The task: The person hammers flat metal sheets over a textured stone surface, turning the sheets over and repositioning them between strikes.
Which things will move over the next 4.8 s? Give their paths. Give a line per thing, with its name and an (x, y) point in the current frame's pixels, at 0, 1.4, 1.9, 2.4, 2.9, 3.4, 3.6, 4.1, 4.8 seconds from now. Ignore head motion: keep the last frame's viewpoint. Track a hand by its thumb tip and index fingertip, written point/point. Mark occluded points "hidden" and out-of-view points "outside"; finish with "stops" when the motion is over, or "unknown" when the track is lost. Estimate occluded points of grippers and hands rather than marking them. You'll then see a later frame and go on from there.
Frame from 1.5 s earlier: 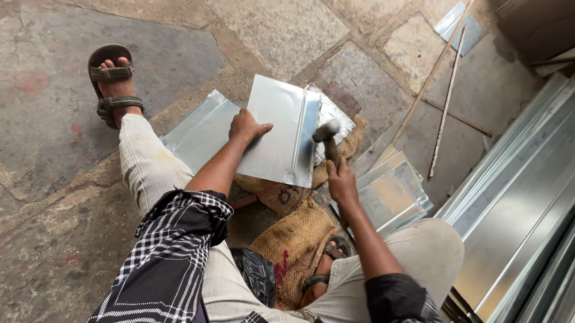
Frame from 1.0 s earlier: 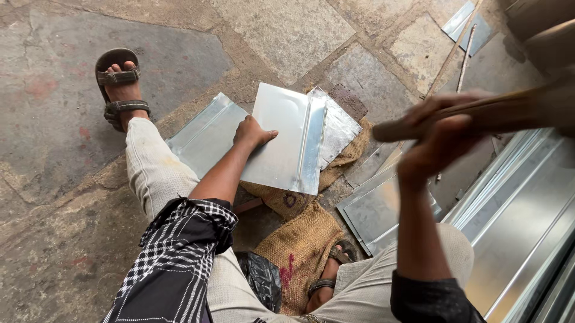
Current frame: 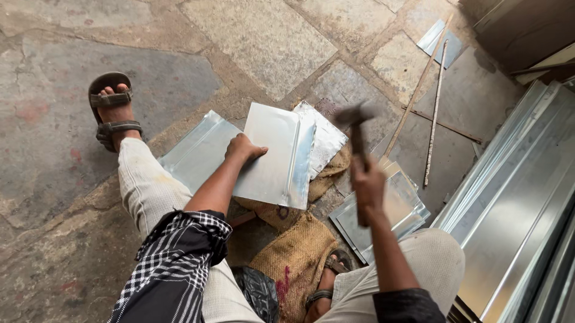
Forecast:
hammer with wooden handle: (358, 144) (337, 153) (383, 129) (456, 94) (351, 148) (357, 151) (362, 146) (377, 143) (399, 109)
ridged shiny metal sheet: (274, 155) (272, 163) (273, 168) stops
left hand: (267, 151)/(243, 141) (265, 158)/(242, 147) (265, 162)/(242, 151) stops
right hand: (355, 158)/(351, 159) (336, 165)/(336, 168) (358, 142)/(352, 138) (413, 126)/(410, 124) (350, 163)/(345, 167) (347, 153)/(352, 155) (352, 150)/(357, 151) (374, 148)/(374, 147) (369, 125)/(370, 118)

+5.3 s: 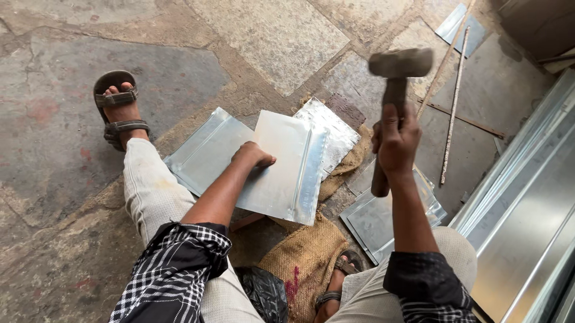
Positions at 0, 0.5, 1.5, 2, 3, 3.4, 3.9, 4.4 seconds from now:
hammer with wooden handle: (394, 99) (374, 133) (350, 141) (348, 137) (340, 149) (358, 140) (366, 145) (351, 147)
right hand: (386, 110)/(381, 112) (368, 141)/(365, 140) (349, 141)/(348, 144) (348, 137)/(348, 141) (342, 152)/(342, 154) (351, 146)/(349, 148) (358, 151)/(359, 145) (349, 152)/(347, 153)

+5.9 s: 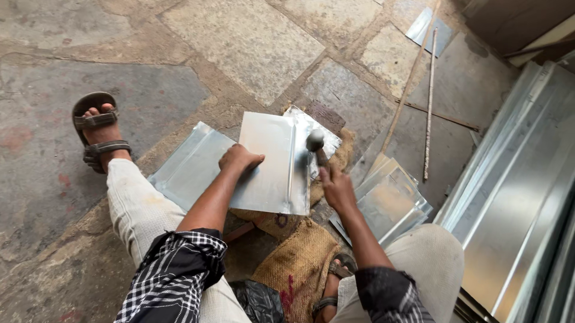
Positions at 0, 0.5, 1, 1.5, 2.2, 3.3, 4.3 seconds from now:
hammer with wooden handle: (322, 160) (324, 157) (325, 159) (330, 157) (362, 148) (371, 154) (379, 160)
ridged shiny metal sheet: (271, 163) (273, 164) (273, 161) (275, 160) (278, 159) (279, 156) (277, 149)
left hand: (265, 158)/(240, 152) (266, 158)/(241, 151) (266, 157)/(240, 150) (267, 155)/(239, 148) (268, 155)/(239, 151) (268, 153)/(240, 149) (266, 146)/(238, 144)
right hand: (327, 163)/(326, 161) (327, 161)/(330, 158) (327, 162)/(329, 166) (331, 159)/(329, 164) (355, 164)/(351, 159) (357, 165)/(353, 154) (357, 170)/(352, 160)

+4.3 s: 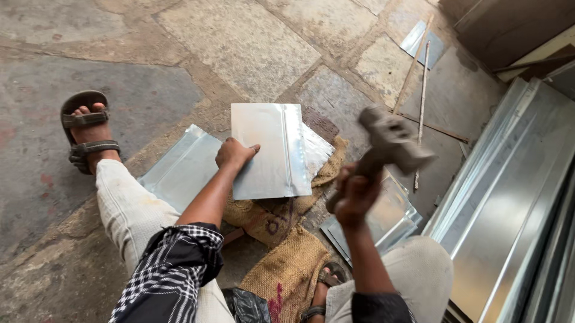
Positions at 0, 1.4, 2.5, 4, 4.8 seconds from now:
hammer with wooden handle: (372, 163) (354, 160) (367, 156) (331, 183) (331, 162)
ridged shiny metal sheet: (270, 151) (264, 145) (260, 137) (261, 134) (264, 142)
left hand: (259, 148)/(231, 145) (254, 142)/(229, 141) (248, 135)/(222, 132) (248, 132)/(223, 129) (250, 138)/(226, 132)
right hand: (351, 173)/(346, 163) (348, 179)/(342, 175) (349, 177)/(348, 174) (327, 196)/(324, 196) (328, 179)/(323, 182)

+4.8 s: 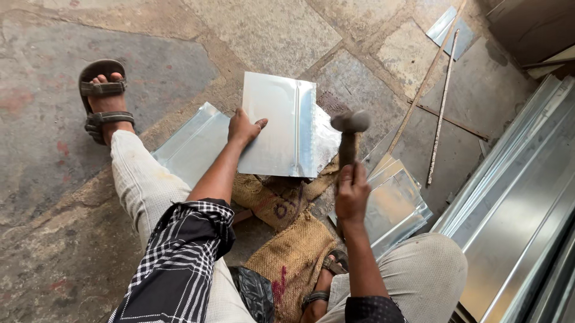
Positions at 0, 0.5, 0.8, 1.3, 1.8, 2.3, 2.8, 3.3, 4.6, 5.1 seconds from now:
hammer with wooden handle: (347, 151) (332, 164) (348, 161) (422, 161) (391, 158) (372, 149) (353, 152) (363, 154) (345, 165) (330, 175)
ridged shiny metal sheet: (279, 126) (281, 129) (278, 128) (327, 139) (286, 144) (277, 137) (277, 134) (276, 132) (273, 123) (271, 125)
left hand: (265, 121)/(241, 113) (268, 124)/(245, 116) (263, 120)/(244, 113) (292, 119)/(293, 125) (246, 123)/(248, 118) (259, 133)/(237, 124) (257, 128)/(240, 121) (254, 126)/(237, 121) (249, 119)/(232, 113) (248, 121)/(232, 115)
right hand: (343, 168)/(337, 170) (334, 173)/(329, 176) (349, 173)/(342, 175) (419, 171)/(406, 174) (391, 168)/(380, 168) (372, 164)/(361, 166) (352, 169)/(343, 171) (360, 175)/(350, 173) (344, 182)/(339, 176) (331, 190)/(331, 184)

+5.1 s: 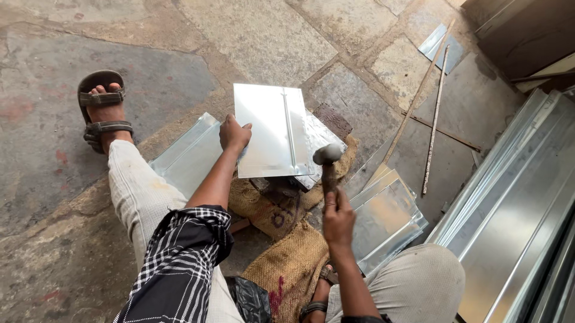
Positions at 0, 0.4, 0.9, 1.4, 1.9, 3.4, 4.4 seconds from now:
hammer with wooden handle: (330, 179) (358, 152) (359, 145) (358, 146) (346, 144) (350, 154) (509, 168)
ridged shiny metal sheet: (272, 131) (280, 144) (278, 152) (282, 159) (281, 164) (262, 148) (373, 161)
left hand: (250, 126)/(234, 121) (257, 138)/(240, 129) (259, 145)/(242, 136) (262, 152)/(245, 141) (263, 158)/(246, 146) (235, 128)/(225, 120) (345, 148)/(344, 143)
right hand: (330, 194)/(331, 188) (353, 172)/(349, 164) (354, 164)/(348, 156) (352, 161)/(349, 153) (347, 154)/(342, 150) (355, 165)/(352, 163) (505, 181)/(489, 187)

